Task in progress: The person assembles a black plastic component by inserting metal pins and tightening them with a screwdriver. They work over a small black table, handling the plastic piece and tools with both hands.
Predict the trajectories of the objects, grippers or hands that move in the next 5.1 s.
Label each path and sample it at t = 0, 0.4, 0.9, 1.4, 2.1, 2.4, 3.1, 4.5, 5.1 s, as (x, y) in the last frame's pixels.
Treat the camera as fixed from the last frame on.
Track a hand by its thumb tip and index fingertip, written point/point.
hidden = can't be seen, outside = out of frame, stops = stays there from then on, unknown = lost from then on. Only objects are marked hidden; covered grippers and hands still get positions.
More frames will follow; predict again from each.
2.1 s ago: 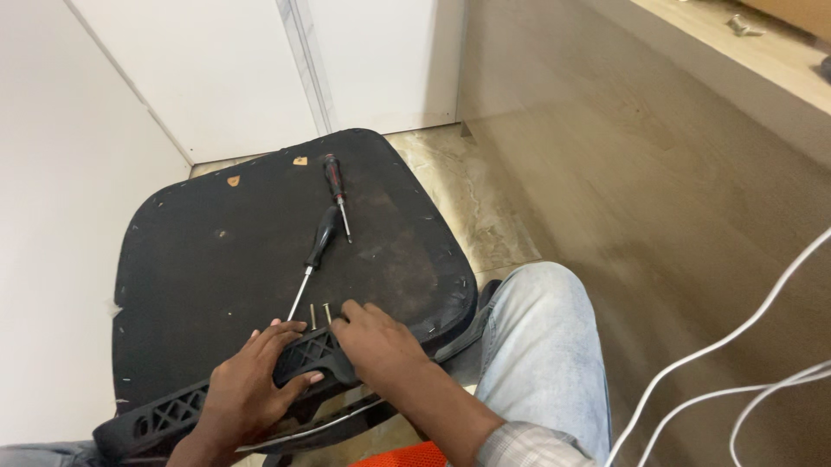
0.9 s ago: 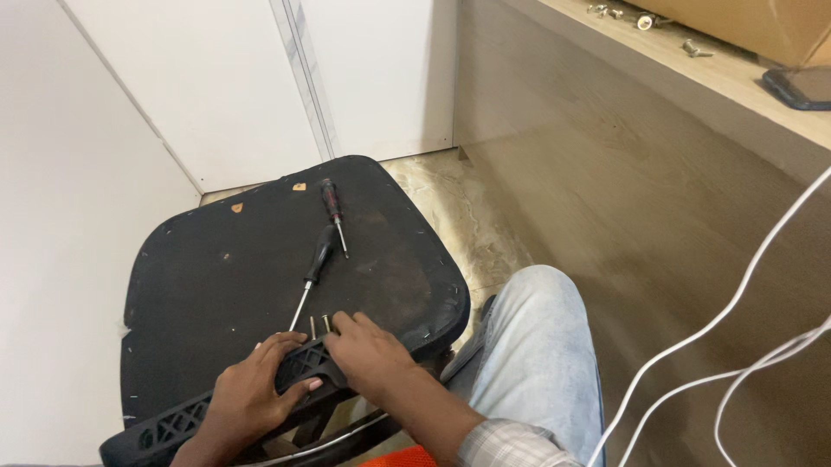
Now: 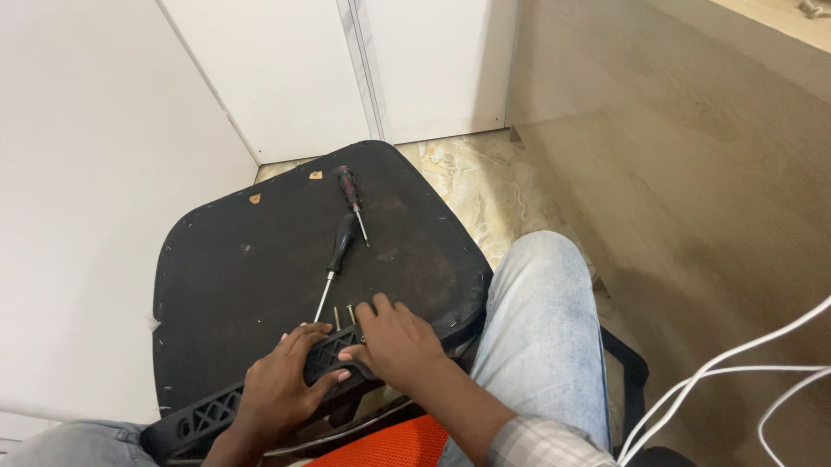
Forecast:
right hand: (347, 359)/(368, 330) (362, 348)/(365, 329) (371, 350)/(367, 331) (373, 355)/(358, 347) (357, 351)/(368, 337) (373, 350)/(368, 336) (367, 354)/(367, 332) (355, 356)/(371, 330) (370, 361)/(363, 335)

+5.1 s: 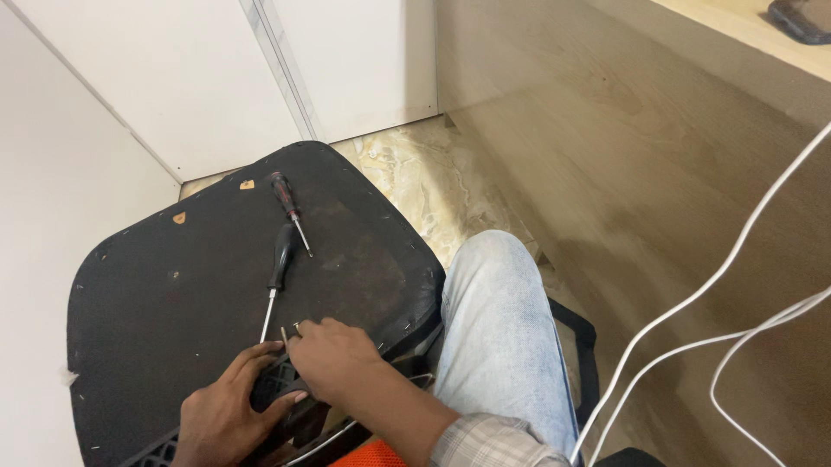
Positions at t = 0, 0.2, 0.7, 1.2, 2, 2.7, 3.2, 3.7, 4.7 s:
left hand: (301, 400)/(271, 359) (302, 396)/(270, 360) (306, 400)/(273, 361) (304, 400)/(267, 358) (306, 400)/(266, 365) (301, 397)/(270, 360) (297, 388)/(270, 351) (289, 387)/(255, 350) (304, 391)/(272, 359)
right hand: (315, 378)/(305, 352) (315, 368)/(312, 360) (329, 377)/(319, 353) (315, 368)/(322, 351) (317, 366)/(319, 347) (316, 363)/(323, 336) (310, 361)/(327, 339) (311, 357)/(313, 328) (314, 357)/(332, 344)

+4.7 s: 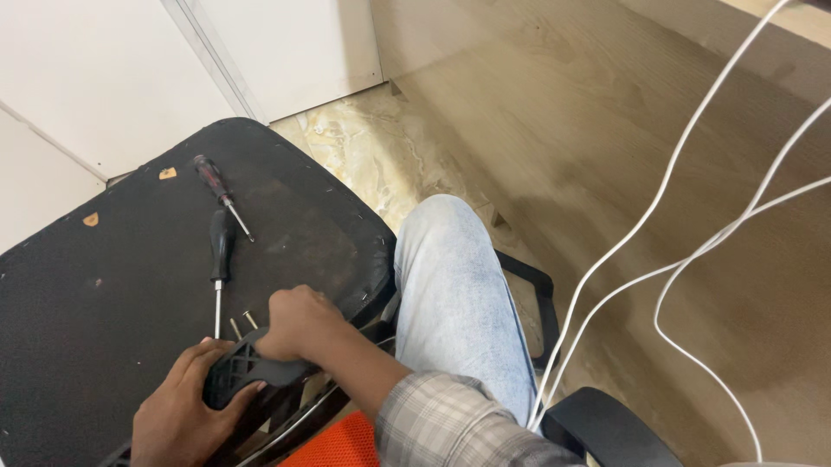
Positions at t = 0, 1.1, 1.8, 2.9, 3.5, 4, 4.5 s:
black plastic lattice armrest: (229, 376) (230, 379) (216, 382) (239, 369) stops
left hand: (264, 384)/(226, 357) (262, 401)/(226, 365) (256, 394)/(223, 355) (272, 383)/(236, 346) (270, 385)/(236, 346) (275, 387)/(241, 345) (274, 383)/(245, 342)
right hand: (269, 349)/(289, 333) (266, 353)/(269, 330) (290, 291)/(296, 309) (278, 349)/(296, 333) (277, 344)/(298, 318) (285, 352)/(274, 336) (276, 339)/(282, 316)

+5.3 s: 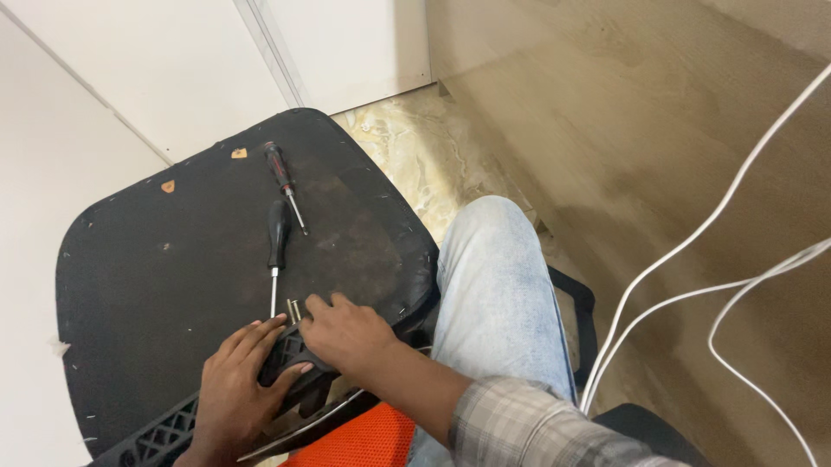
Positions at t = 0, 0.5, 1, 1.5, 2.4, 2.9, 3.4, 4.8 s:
right hand: (328, 344)/(318, 329) (317, 343)/(319, 329) (311, 342)/(315, 332) (309, 356)/(305, 339) (329, 349)/(324, 334) (323, 343)/(312, 331) (298, 356)/(305, 333) (316, 360)/(311, 319)

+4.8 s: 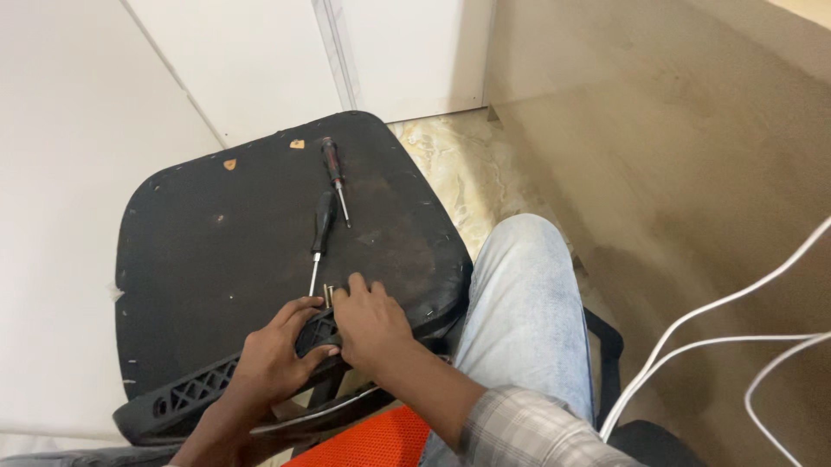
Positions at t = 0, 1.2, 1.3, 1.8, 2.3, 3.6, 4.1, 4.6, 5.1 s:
black plastic lattice armrest: (312, 337) (310, 334) (308, 334) (306, 340) (306, 337) (311, 331) (305, 318) (300, 315) (310, 321)
left hand: (335, 353)/(318, 306) (335, 356)/(318, 317) (334, 356)/(314, 320) (335, 360)/(315, 320) (337, 360)/(317, 320) (333, 348)/(316, 311) (323, 340)/(308, 309) (328, 346)/(312, 291) (333, 350)/(319, 296)
right hand: (348, 347)/(349, 307) (338, 326)/(356, 312) (334, 326)/(362, 309) (358, 327)/(354, 318) (343, 323)/(355, 322) (378, 370)/(408, 336) (379, 362)/(412, 326) (374, 354)/(411, 352) (350, 327)/(347, 306)

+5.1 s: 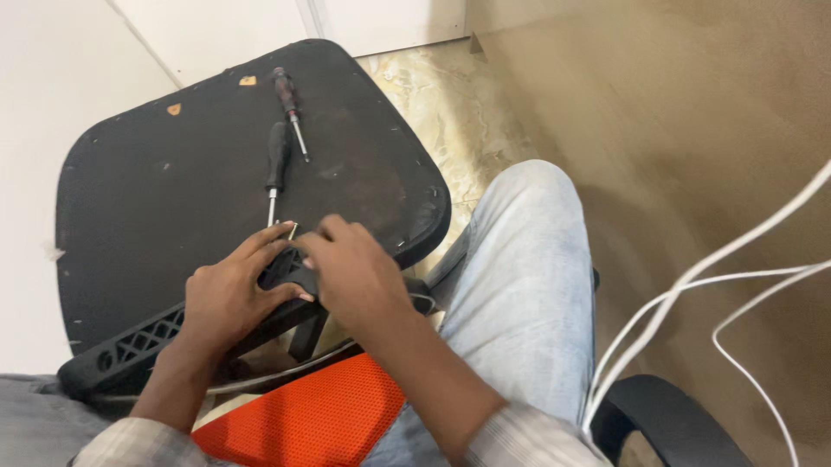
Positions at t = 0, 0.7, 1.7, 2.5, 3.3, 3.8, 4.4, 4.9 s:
right hand: (316, 272)/(312, 250) (315, 285)/(315, 241) (304, 254)/(319, 243) (307, 261)/(305, 242) (312, 266)/(307, 253) (302, 259)/(321, 245) (310, 264)/(318, 255) (315, 263)/(328, 255)

